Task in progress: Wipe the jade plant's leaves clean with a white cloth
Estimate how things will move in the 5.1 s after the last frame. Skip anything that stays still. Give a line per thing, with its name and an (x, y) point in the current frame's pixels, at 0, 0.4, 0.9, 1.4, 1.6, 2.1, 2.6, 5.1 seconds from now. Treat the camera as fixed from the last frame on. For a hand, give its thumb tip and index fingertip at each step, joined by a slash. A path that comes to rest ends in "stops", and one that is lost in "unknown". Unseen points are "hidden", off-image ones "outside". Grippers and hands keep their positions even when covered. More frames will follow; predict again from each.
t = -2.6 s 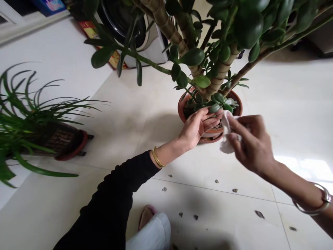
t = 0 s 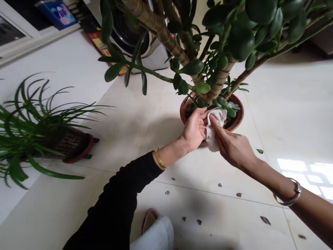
white cloth: (215, 128) (220, 145) (230, 129) (226, 124) (223, 129) (226, 125) (225, 136) (245, 143)
left hand: (206, 108)/(220, 103) (205, 113)/(215, 114) (210, 119)/(218, 119) (212, 113)/(222, 110) (209, 110)/(219, 113) (207, 110)/(222, 108) (207, 110)/(222, 110) (222, 115)/(222, 118)
right hand: (218, 135)/(212, 114) (226, 153)/(216, 135) (234, 135)/(224, 119) (229, 129)/(220, 116) (226, 134)/(215, 121) (230, 126)/(222, 111) (236, 142)/(226, 130) (231, 120)/(239, 127)

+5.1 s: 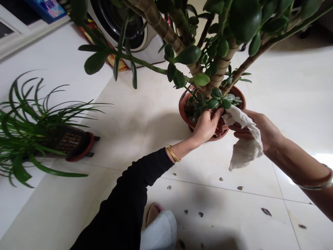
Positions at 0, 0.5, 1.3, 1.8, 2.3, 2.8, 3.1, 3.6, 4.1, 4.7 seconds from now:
white cloth: (247, 138) (239, 135) (234, 130) (228, 128) (231, 128) (231, 110) (231, 112) (232, 109) (231, 108) (230, 106)
left hand: (222, 109)/(223, 112) (223, 106)/(220, 107) (225, 104)/(216, 119) (221, 106)/(212, 121) (223, 103)/(213, 120) (223, 105)/(218, 117) (225, 102)/(218, 117) (226, 102)/(219, 117) (223, 120)/(218, 115) (214, 106)/(219, 92)
right hand: (232, 114)/(240, 121) (226, 114)/(225, 119) (226, 108)/(225, 114) (216, 110)/(224, 119) (227, 108)/(230, 120) (227, 94)/(229, 99) (227, 96)/(232, 104) (226, 94)/(234, 103) unknown

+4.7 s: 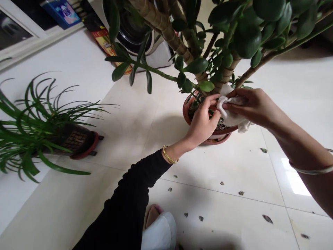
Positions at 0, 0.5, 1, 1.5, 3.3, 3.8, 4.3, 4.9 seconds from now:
white cloth: (233, 111) (232, 109) (237, 100) (253, 97) (263, 136) (237, 150) (255, 150) (228, 121)
left hand: (217, 110)/(223, 98) (216, 108)/(224, 99) (220, 107)/(226, 94) (227, 105)/(228, 101) (214, 119)/(221, 108) (218, 113)/(223, 111) (219, 113)/(224, 110) (220, 114)/(224, 106)
right hand: (219, 106)/(226, 104) (221, 102)/(223, 100) (237, 87)/(233, 96) (238, 92)/(240, 96) (237, 137)/(241, 107) (236, 139)/(219, 138) (240, 152)/(236, 155) (226, 134)/(230, 141)

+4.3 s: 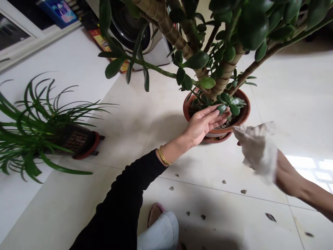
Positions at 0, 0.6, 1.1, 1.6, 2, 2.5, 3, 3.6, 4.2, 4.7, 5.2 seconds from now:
white cloth: (258, 149) (230, 119) (228, 118) (225, 121) (225, 122) (259, 125) (247, 79) (236, 74) (233, 77) (232, 82) (235, 77)
left hand: (220, 110)/(226, 107) (221, 112)/(225, 103) (220, 112)/(226, 101) (219, 114)/(226, 101) (219, 115)/(226, 103) (216, 115)/(219, 105) (229, 102)/(223, 75) (231, 89)/(229, 68) (222, 85)/(222, 75) (222, 84)/(220, 70) (226, 92)/(221, 71)
right hand: (243, 151)/(239, 154) (228, 132)/(231, 139) (227, 130)/(231, 138) (228, 133)/(232, 142) (227, 134)/(230, 141) (253, 134)/(258, 144) (242, 93)/(251, 104) (233, 90)/(244, 99) (229, 92)/(240, 101) (229, 95)/(239, 105) (230, 91)/(237, 95)

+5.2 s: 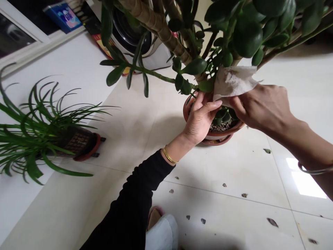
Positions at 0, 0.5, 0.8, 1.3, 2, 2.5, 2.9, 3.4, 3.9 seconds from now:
white cloth: (234, 81) (231, 80) (230, 77) (229, 74) (225, 71) (226, 76) (237, 68) (237, 67) (253, 87)
left hand: (225, 97)/(220, 76) (214, 117)/(207, 100) (228, 95)/(216, 63) (201, 88)/(214, 58) (198, 90)/(212, 72) (200, 95)/(216, 76) (213, 89)/(219, 73) (222, 81)/(221, 60) (238, 89)/(225, 56)
right hand: (229, 96)/(237, 99) (227, 93)/(234, 99) (225, 93)/(229, 95) (220, 93)/(226, 95) (225, 92)/(226, 90) (225, 100)/(231, 102) (233, 96)/(240, 97) (228, 93)/(239, 97) (241, 107)/(247, 105)

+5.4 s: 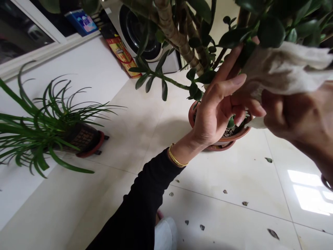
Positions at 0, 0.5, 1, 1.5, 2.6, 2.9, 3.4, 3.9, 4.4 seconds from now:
white cloth: (284, 69) (256, 99) (274, 125) (259, 99) (229, 92) (223, 91) (230, 91) (231, 91) (248, 102)
left hand: (236, 71)/(246, 39) (229, 72)/(245, 39) (219, 116)/(220, 96) (218, 118)/(218, 100) (225, 105)/(223, 99) (224, 104)/(221, 98) (222, 103)/(222, 99) (224, 105)/(222, 99) (222, 115)/(222, 95)
right hand: (257, 92)/(262, 105) (251, 118)/(257, 126) (245, 136)/(254, 132) (258, 111)/(251, 109) (230, 105)/(229, 101) (234, 103)/(227, 102) (238, 106)/(229, 105) (239, 107)/(231, 105) (254, 113)/(256, 120)

